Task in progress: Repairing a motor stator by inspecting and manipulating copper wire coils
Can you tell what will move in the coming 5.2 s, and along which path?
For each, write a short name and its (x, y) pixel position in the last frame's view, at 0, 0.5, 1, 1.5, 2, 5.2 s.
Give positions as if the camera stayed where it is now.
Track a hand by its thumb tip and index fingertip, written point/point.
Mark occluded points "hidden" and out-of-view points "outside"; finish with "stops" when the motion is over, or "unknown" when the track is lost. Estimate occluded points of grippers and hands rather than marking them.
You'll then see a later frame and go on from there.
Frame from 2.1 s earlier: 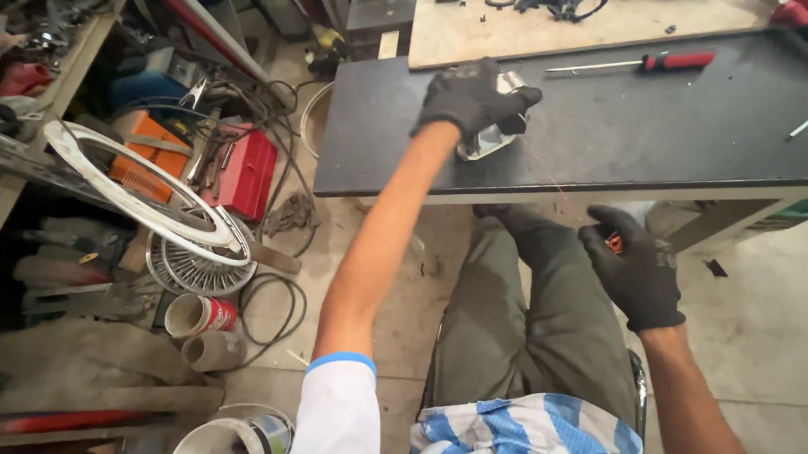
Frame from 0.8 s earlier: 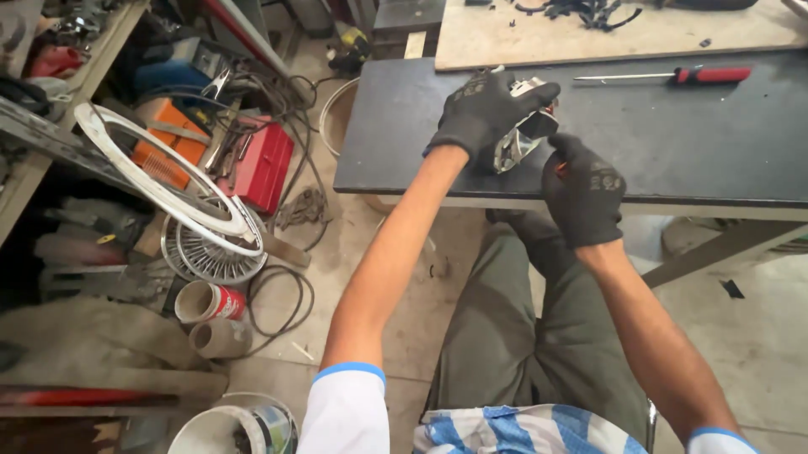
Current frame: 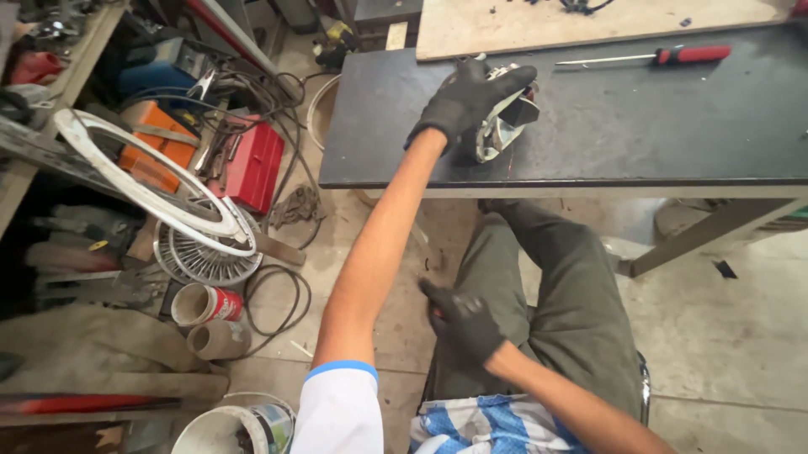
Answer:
metal motor stator: (502, 116) (499, 114) (505, 113) (506, 117) (515, 107) (464, 103)
left hand: (526, 79)/(489, 99) (526, 79)/(470, 64) (531, 74)/(500, 88) (534, 74)/(520, 101) (546, 87)/(481, 23) (493, 49)/(463, 67)
right hand: (438, 315)/(425, 288) (409, 285)/(395, 263) (417, 335)/(398, 307) (389, 396)/(392, 393) (385, 374)/(385, 367) unknown

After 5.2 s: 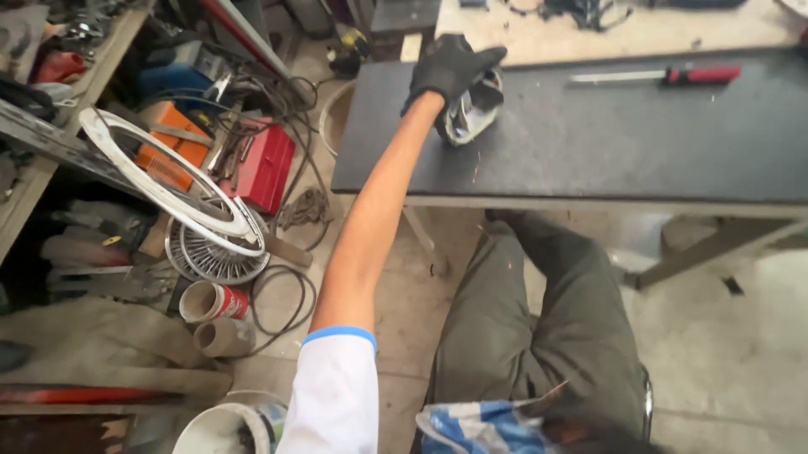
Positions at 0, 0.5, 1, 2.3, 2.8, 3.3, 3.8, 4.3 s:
metal motor stator: (470, 106) (459, 91) hidden (464, 94) stops
copper wire bundle: hidden hidden hidden (591, 389) (593, 324) (581, 329) (579, 347) (586, 294)
left hand: (499, 53)/(468, 71) (482, 35)/(448, 42) (555, 69)/(541, 27) (580, 358)/(585, 350) (570, 363)/(575, 354) (552, 343)/(559, 333) (563, 322)/(567, 324) (558, 324)/(572, 312)

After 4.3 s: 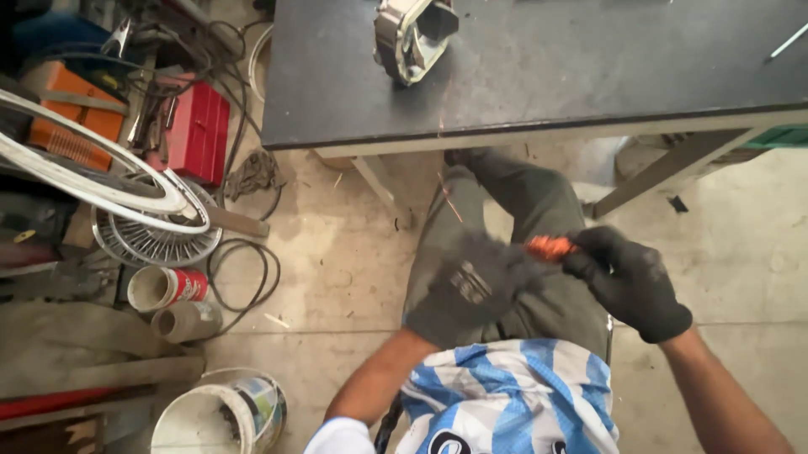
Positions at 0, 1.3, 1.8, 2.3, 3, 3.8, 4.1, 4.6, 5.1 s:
metal motor stator: (415, 35) (415, 35) (415, 35) (415, 35) (432, 34) (465, 60) (462, 62) (467, 60) (457, 69)
copper wire bundle: (550, 247) (488, 116) (490, 70) (487, 76) (527, 117) (576, 167) (554, 145) (527, 180) (583, 189)
left hand: (523, 279)/(537, 267) (465, 69)/(474, 68) (481, 80)/(486, 64) (483, 93)/(484, 71) (457, 4)/outside (506, 41)/(472, 17) (494, 36)/outside (496, 35)/(453, 36) (490, 39)/(466, 35)
right hand: (575, 266)/(580, 248) (516, 110)/(521, 104) (512, 84)/(523, 75) (490, 112)/(510, 26) (519, 93)/(513, 123) (556, 149)/(556, 130) (541, 129)/(540, 112) (511, 164)/(510, 146) (560, 173)/(558, 139)

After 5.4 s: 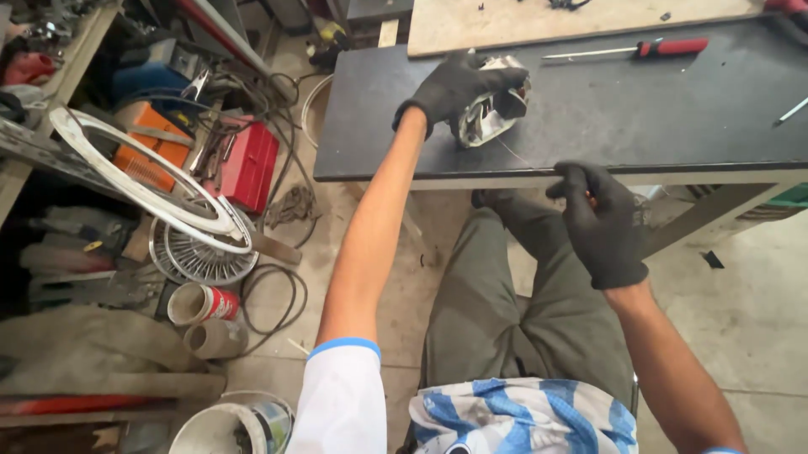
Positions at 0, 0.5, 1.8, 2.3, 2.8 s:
left hand: (517, 82)/(511, 90) (501, 68)/(484, 77) (520, 79)/(483, 43) (521, 73)/(515, 97) (520, 82)/(468, 22)
right hand: (573, 182)/(563, 171) (532, 330)/(521, 306) (414, 394)/(389, 376) (357, 366)/(358, 359) (368, 381)/(367, 375)

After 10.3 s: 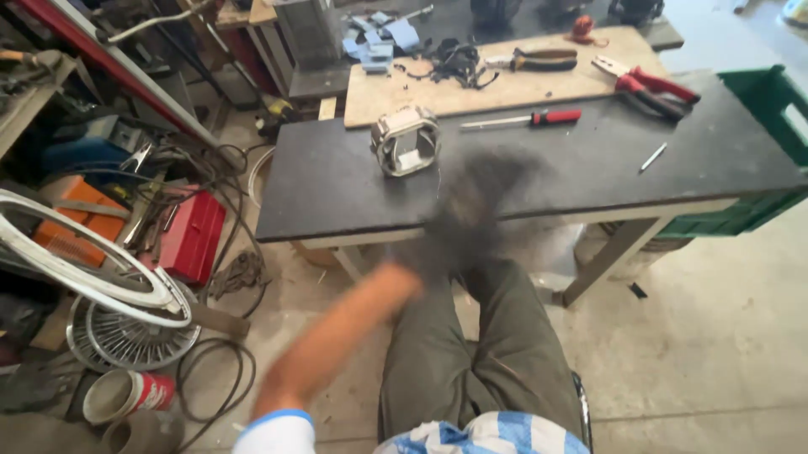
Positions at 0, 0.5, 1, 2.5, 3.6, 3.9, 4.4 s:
copper wire bundle: hidden (541, 361) (514, 360) (501, 330) (493, 291) (474, 324) (459, 230)
left hand: (534, 227)/(525, 166) (550, 386)/(548, 337) (517, 386)/(515, 337) (482, 354)/(480, 338) (473, 336)/(480, 312) (470, 280)/(465, 277) (446, 214)/(451, 205)

